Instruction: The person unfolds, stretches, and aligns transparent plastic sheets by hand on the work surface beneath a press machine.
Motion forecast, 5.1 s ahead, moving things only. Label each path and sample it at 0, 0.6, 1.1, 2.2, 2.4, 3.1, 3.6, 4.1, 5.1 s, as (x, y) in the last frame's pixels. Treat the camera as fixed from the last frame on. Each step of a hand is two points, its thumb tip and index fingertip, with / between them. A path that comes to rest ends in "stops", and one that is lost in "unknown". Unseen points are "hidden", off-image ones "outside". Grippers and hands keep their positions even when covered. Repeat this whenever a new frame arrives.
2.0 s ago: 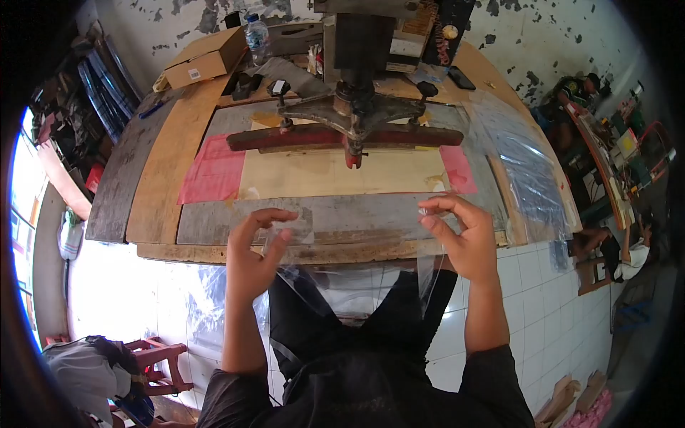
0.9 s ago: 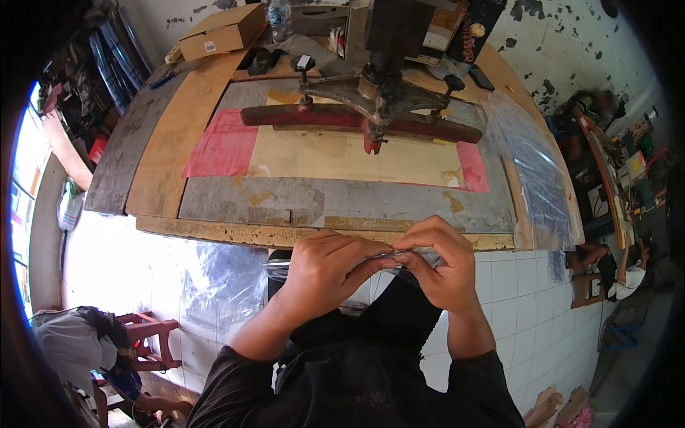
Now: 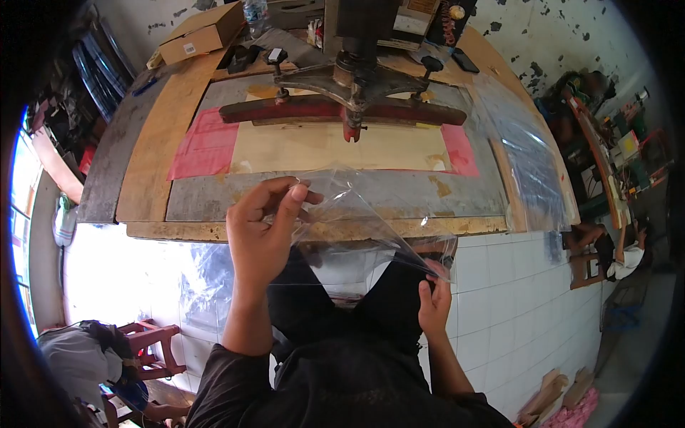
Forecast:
clear plastic sheet: (364, 238) (389, 285) (408, 291) (390, 277) (365, 252) (366, 242) (363, 260) (360, 265) (353, 238)
left hand: (298, 184)/(302, 184) (376, 261)/(377, 231) (399, 291)/(402, 260) (369, 233)/(370, 230) (305, 185)/(314, 187) (325, 199)/(326, 202) (352, 263)/(352, 224) (359, 260)/(357, 215) (258, 174)/(271, 179)
right hand: (425, 280)/(426, 270) (390, 305)/(364, 253) (381, 298)/(368, 251) (387, 282)/(350, 238) (406, 276)/(366, 253) (391, 278)/(407, 236) (401, 262)/(402, 251) (403, 261)/(406, 250) (442, 202)/(446, 189)

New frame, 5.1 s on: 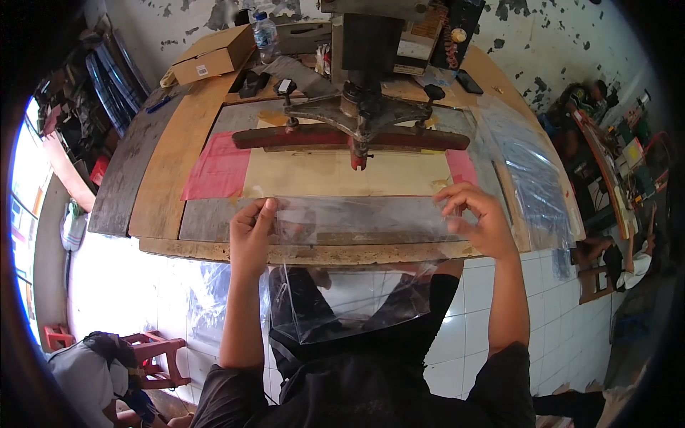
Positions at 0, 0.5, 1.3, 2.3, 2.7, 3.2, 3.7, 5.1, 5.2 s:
clear plastic sheet: (359, 262) (356, 260) (364, 253) (384, 253) (381, 255) (389, 254) (388, 256) (381, 254) (382, 255)
left hand: (269, 200)/(282, 205) (262, 202)/(277, 207) (274, 202)/(285, 207) (316, 233)/(317, 222) (308, 222)/(313, 223) (340, 236)/(332, 228) (330, 222)/(337, 217) (322, 213)/(330, 215) (321, 213)/(328, 215)
right hand: (444, 228)/(448, 215) (438, 222)/(430, 214) (448, 197)/(446, 186) (473, 202)/(478, 192) (473, 203)/(477, 193) stops

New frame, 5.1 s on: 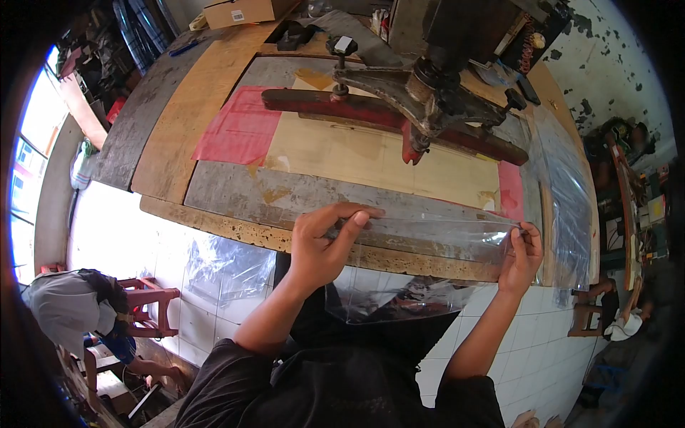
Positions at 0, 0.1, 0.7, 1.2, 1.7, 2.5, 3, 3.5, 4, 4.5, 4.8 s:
clear plastic sheet: (415, 267) (416, 268) (413, 272) (403, 282) (411, 272) (412, 264) (422, 266) (415, 260) (412, 271) (400, 285) (399, 288)
left hand: (362, 213)/(369, 214) (361, 213)/(368, 215) (363, 211)/(368, 204) (357, 206)/(356, 194) (386, 263)/(373, 220) (390, 269)/(369, 212) (385, 266)/(380, 213) (382, 267)/(376, 214) (389, 268)/(378, 214) (358, 250)/(360, 216) (383, 263)/(380, 231)
right hand: (514, 231)/(522, 223) (514, 231)/(521, 223) (507, 230)/(513, 222) (495, 233)/(498, 226) (479, 249)/(486, 232) (472, 259)/(488, 232) (391, 262)/(406, 218) (455, 262)/(475, 229) (465, 252)/(486, 225) (390, 261)/(391, 231) (415, 259)/(420, 234)

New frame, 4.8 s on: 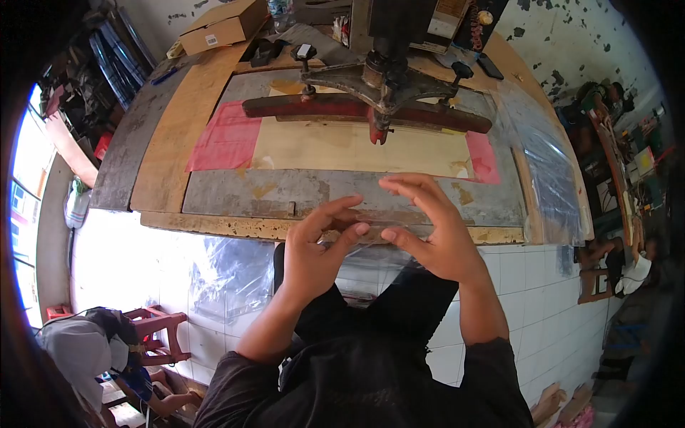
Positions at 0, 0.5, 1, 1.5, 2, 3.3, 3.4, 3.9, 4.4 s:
clear plastic sheet: (380, 246) (384, 256) (385, 260) (383, 260) (378, 262) (381, 261) (381, 261) (389, 229) (378, 231)
left hand: (363, 228)/(356, 201) (370, 247)/(369, 228) (382, 243)/(377, 229) (382, 237)/(370, 232) (375, 224)/(363, 228) (379, 230)/(372, 225) (378, 230)/(372, 223) (315, 194)/(314, 191) (322, 188)/(318, 178)
right hand: (387, 213)/(387, 190) (397, 237)/(393, 227) (401, 234)/(398, 227) (398, 238)/(394, 229) (394, 237)/(392, 230) (399, 236)/(396, 227) (400, 232)/(398, 227) (481, 175)/(476, 179) (455, 185)/(455, 175)

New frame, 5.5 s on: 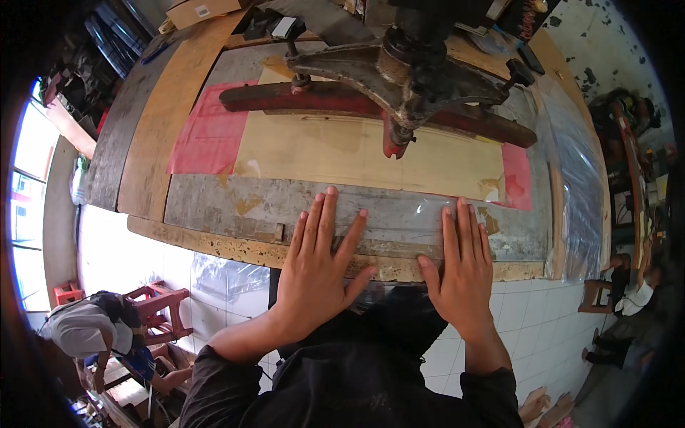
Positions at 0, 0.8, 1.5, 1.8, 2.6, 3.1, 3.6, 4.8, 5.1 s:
clear plastic sheet: (391, 251) (387, 255) (401, 257) (394, 259) (391, 264) (392, 263) (390, 266) (390, 274) (380, 283)
left hand: (372, 268)/(363, 213) (387, 266)/(383, 209) (381, 259)/(369, 205) (375, 260)/(360, 205) (373, 249)/(358, 200) (359, 253)/(334, 200) (361, 262)/(334, 208) (350, 261)/(339, 215) (351, 256)/(353, 204)
right hand: (424, 258)/(450, 211) (401, 248)/(404, 200) (425, 256)/(442, 212) (426, 255)/(441, 213) (420, 246)/(433, 209) (438, 254)/(462, 217) (436, 261)/(462, 223) (436, 265)/(462, 229) (401, 255)/(412, 212)

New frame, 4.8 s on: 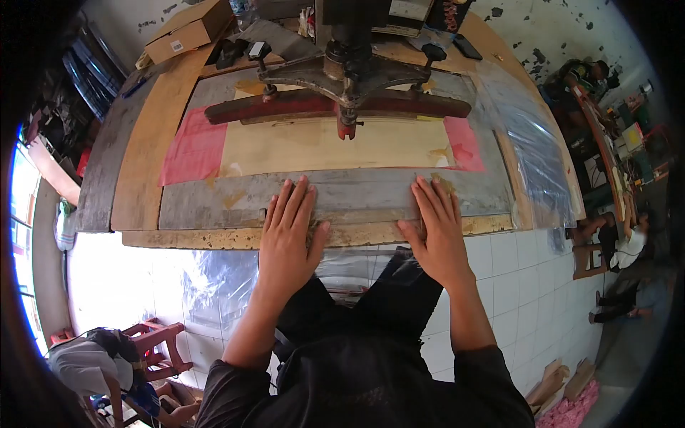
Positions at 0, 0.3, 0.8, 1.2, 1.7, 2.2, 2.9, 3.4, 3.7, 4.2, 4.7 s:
clear plastic sheet: (362, 235) (353, 241) (376, 223) (359, 226) (366, 233) (369, 226) (357, 218) (358, 223) (362, 223) (369, 225) (368, 232)
left hand: (325, 229)/(309, 190) (325, 221)/(318, 173) (328, 248)/(318, 226) (277, 217)/(268, 195) (293, 185)/(286, 155) (349, 217)/(351, 182) (356, 241)/(340, 192) (351, 241)/(339, 193) (345, 241)/(331, 193) (325, 238)/(319, 203) (299, 218)/(291, 188)
right hand: (402, 224)/(417, 188) (367, 215)/(368, 175) (436, 175)/(441, 166) (463, 168)/(465, 161) (422, 201)/(421, 170) (417, 206)/(422, 171) (417, 212)/(423, 171) (358, 235)/(362, 188) unknown

